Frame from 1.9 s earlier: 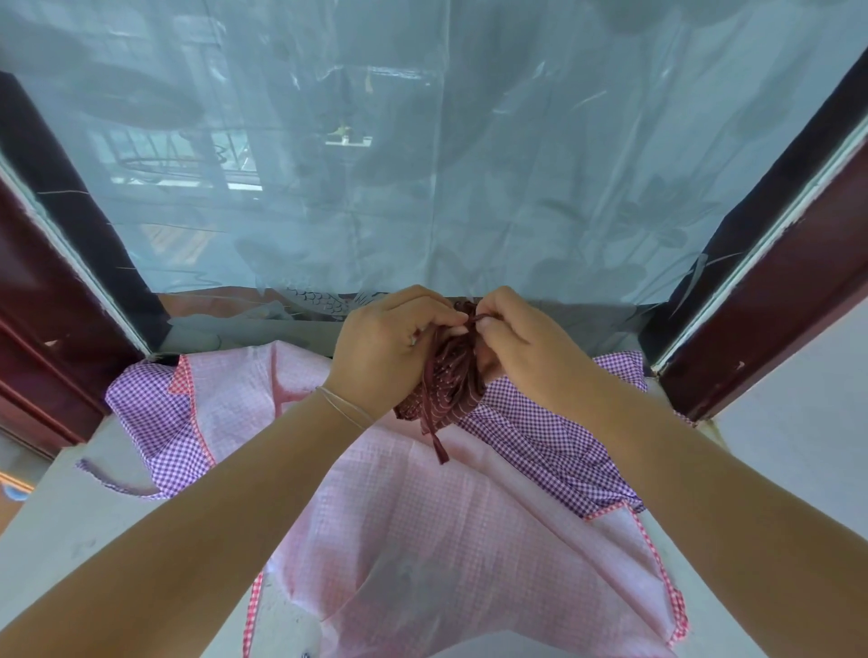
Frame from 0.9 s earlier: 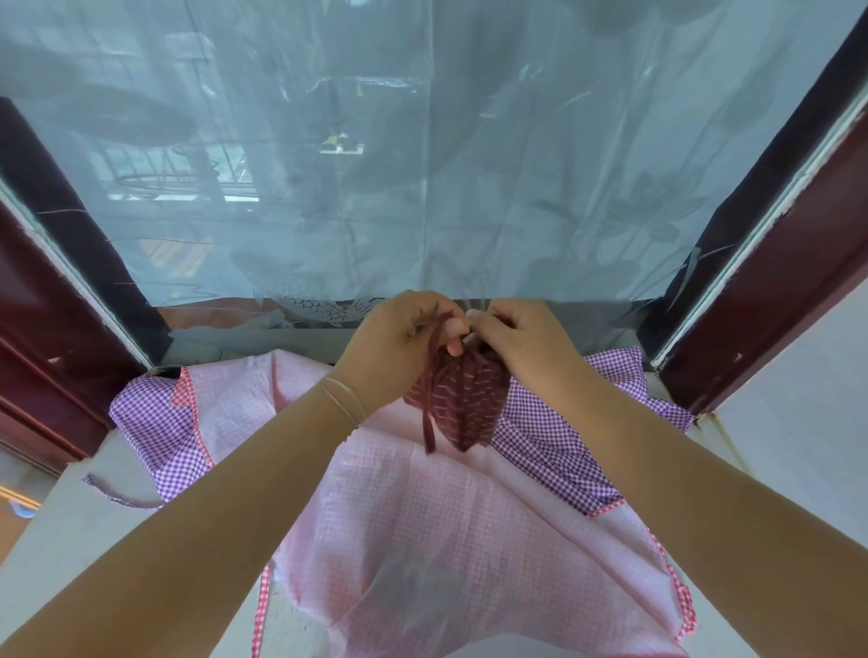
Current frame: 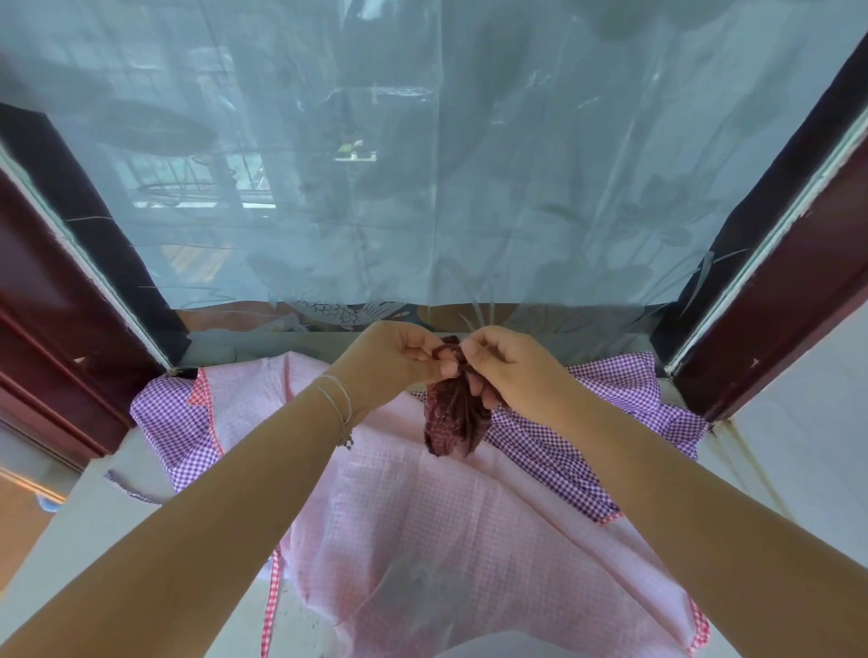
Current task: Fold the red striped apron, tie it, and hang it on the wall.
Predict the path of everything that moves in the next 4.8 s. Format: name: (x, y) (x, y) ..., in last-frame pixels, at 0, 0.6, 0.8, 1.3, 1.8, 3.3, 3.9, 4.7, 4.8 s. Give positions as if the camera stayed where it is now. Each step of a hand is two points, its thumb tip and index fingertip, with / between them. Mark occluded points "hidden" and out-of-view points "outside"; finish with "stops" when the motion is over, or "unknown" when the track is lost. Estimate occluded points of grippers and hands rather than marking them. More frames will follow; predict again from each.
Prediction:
dark red striped apron: (456, 404) (442, 408) (453, 391) (438, 378) (419, 386) outside hidden hidden hidden
left hand: (454, 371)/(454, 360) (440, 354)/(454, 358) (447, 340)/(467, 332) (451, 312)/(455, 315) (432, 325)/(442, 327) outside unknown
right hand: (461, 337)/(457, 354) (460, 351)/(458, 356) (458, 338)/(461, 344) (464, 325)/(458, 321) (449, 338)/(449, 339) outside unknown

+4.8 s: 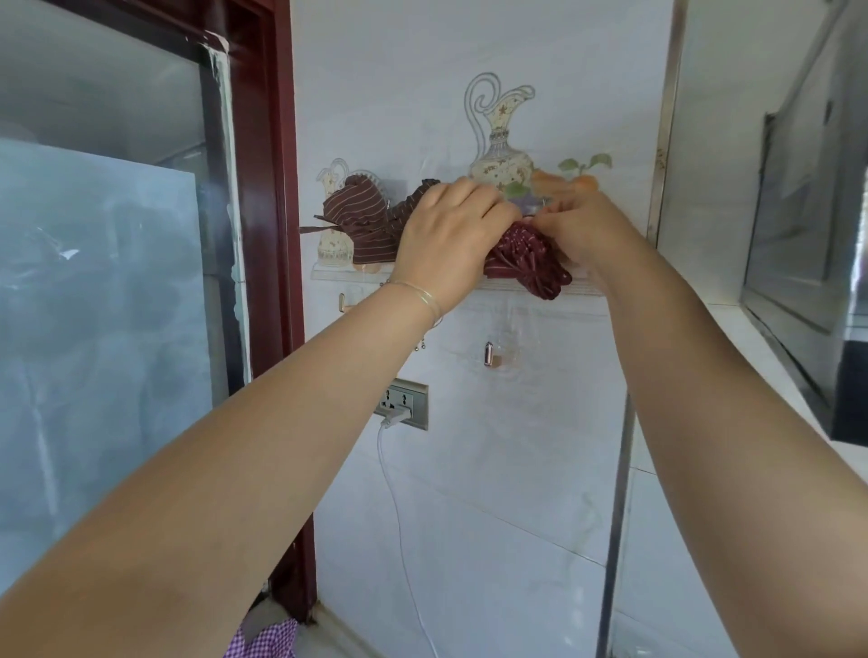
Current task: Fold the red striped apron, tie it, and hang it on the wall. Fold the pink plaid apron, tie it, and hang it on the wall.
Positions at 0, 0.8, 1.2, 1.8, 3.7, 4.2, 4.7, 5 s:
dark red striped apron: (521, 255) (531, 233) (528, 243) (531, 234) hidden hidden hidden hidden
left hand: (468, 229)/(502, 221) (483, 194)/(530, 172) (483, 216)/(523, 179) (432, 349)/(432, 302) outside outside unknown
right hand: (517, 222)/(533, 212) (551, 201)/(551, 193) (561, 200)/(563, 200) (485, 377)/(484, 361) outside outside outside outside

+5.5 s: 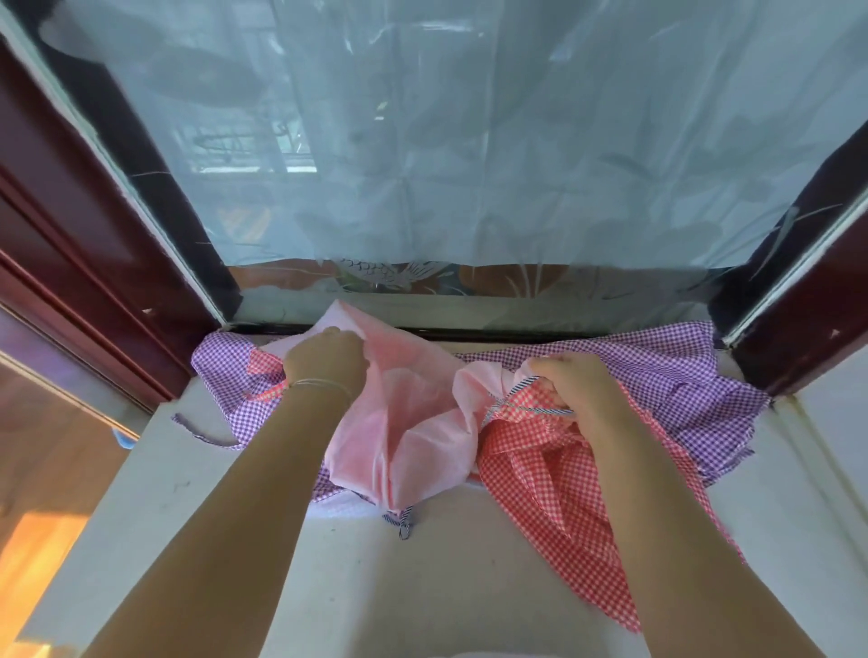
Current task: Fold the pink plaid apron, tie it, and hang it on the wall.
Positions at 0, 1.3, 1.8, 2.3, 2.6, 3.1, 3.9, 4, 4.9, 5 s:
pink plaid apron: (475, 431) (532, 407) (537, 420) (544, 430) (549, 427) (573, 401) (569, 410) (564, 407) (519, 421) (513, 427)
left hand: (359, 351)/(349, 356) (501, 245)/(531, 232) (536, 266)/(555, 263) (576, 266)/(595, 248) (572, 226)/(590, 231) (539, 375)/(541, 324) (533, 283)/(508, 277) (516, 311)/(509, 294) (491, 296)/(497, 306) (537, 319)/(536, 304)
right hand: (530, 362)/(533, 379) (574, 254)/(552, 249) (605, 250)/(570, 248) (634, 241)/(599, 231) (589, 265)/(584, 242) (732, 154)/(739, 113) (693, 183)/(684, 183) (692, 159)/(689, 159) (613, 255)/(614, 238) (551, 266)/(544, 249)

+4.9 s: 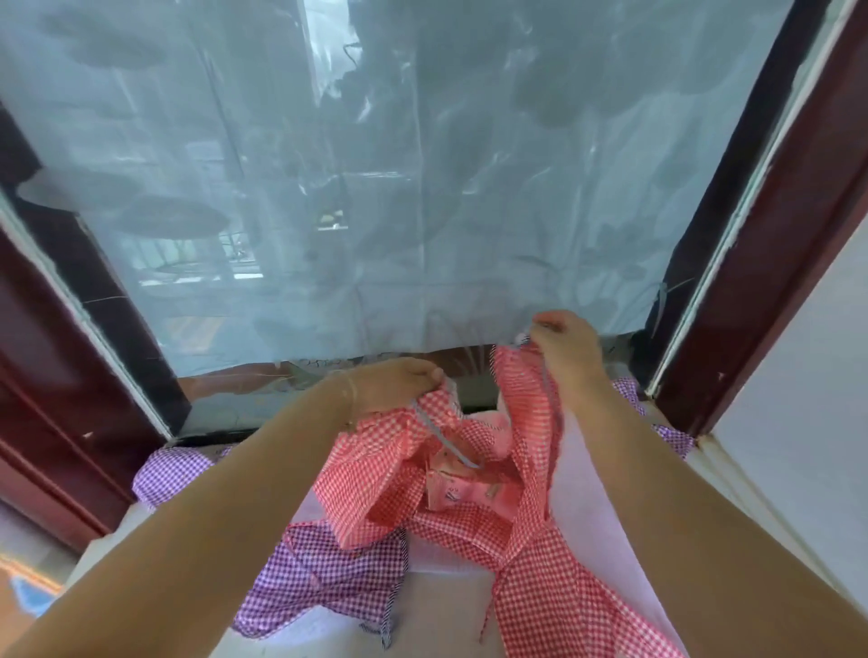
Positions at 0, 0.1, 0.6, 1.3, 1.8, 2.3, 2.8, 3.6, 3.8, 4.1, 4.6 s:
pink plaid apron: (481, 488) (477, 494) (469, 496) (475, 499) (475, 502) (481, 505) (473, 502) (454, 481) (441, 458) (473, 450) (485, 465)
left hand: (442, 379)/(448, 387) (482, 393)/(480, 381) (449, 392)/(463, 355) (453, 369)/(459, 374) (479, 365)/(474, 359) (497, 355)/(508, 354) (472, 364)/(476, 360) (369, 317)/(383, 316) (314, 304)/(327, 307) (383, 301)/(393, 296) (524, 297)/(530, 293)
right hand: (534, 335)/(532, 322) (487, 349)/(479, 337) (471, 368)/(468, 372) (488, 347)/(486, 367) (489, 373)/(489, 337) (486, 377)/(494, 344) (463, 367)/(480, 399) (512, 440)/(514, 440) (512, 332)/(502, 323) (579, 347)/(568, 350) (508, 309)/(511, 304)

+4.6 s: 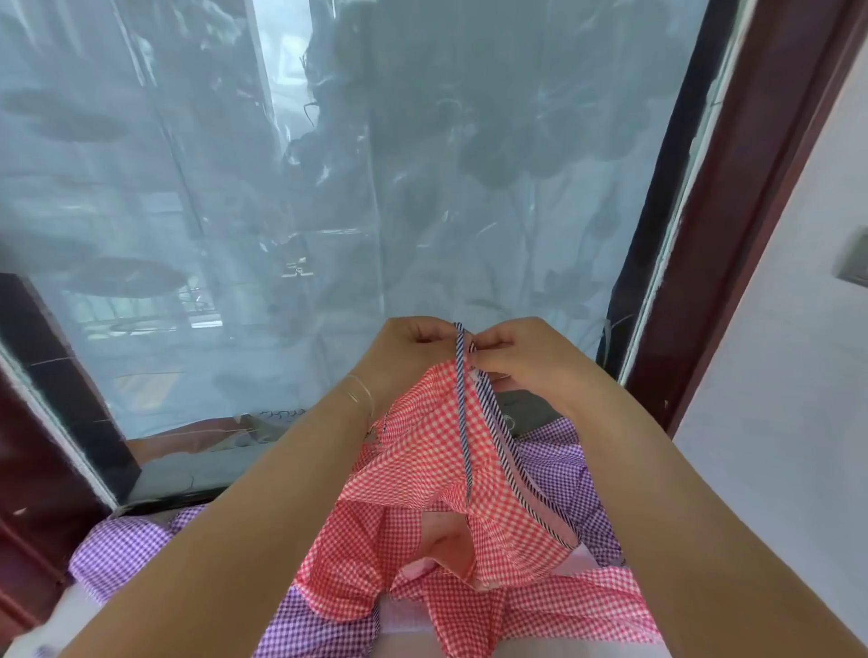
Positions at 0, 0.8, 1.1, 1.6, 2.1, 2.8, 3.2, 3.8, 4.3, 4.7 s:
pink plaid apron: (445, 509) (497, 530) (527, 529) (582, 573) (621, 520) (608, 429) (578, 461) (589, 461) (585, 455) (564, 465)
left hand: (473, 345)/(477, 341) (490, 355)/(525, 393) (554, 410)/(544, 425) (666, 473)/(656, 495) (704, 430)/(644, 422) (528, 362)/(492, 363) (542, 464)/(506, 438) (572, 318)/(556, 344) (506, 362)/(483, 381) (455, 381)/(445, 402)
right hand: (459, 356)/(461, 352) (503, 408)/(496, 407) (546, 400)/(533, 411) (595, 427)/(609, 447) (664, 323)/(651, 334) (749, 188)/(727, 197) (681, 179)/(662, 193) (644, 188)/(627, 206) (693, 194)/(676, 211) (720, 200)/(698, 208)

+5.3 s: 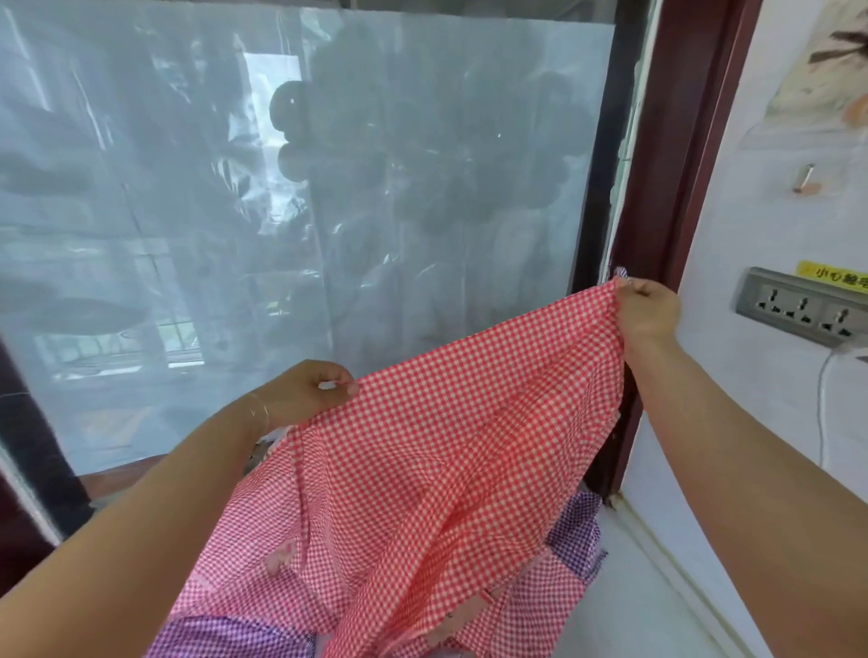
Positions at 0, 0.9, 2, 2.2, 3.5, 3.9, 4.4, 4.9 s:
pink plaid apron: (441, 488) (425, 534) (383, 509) (388, 513) (391, 513) (431, 505) (466, 498) (489, 497)
left hand: (364, 389)/(365, 398) (374, 430)/(374, 445) (351, 372)/(359, 382) (317, 338)/(314, 343) (396, 400)/(414, 383) (443, 373)/(460, 390) (478, 368)/(492, 382) (497, 375)/(511, 402)
right hand: (618, 282)/(606, 284) (548, 366)/(552, 380) (401, 342)/(404, 335) (394, 337)/(397, 338) (386, 337)/(385, 351) (439, 304)/(435, 318) (478, 290)/(484, 295) (504, 300)/(502, 297)

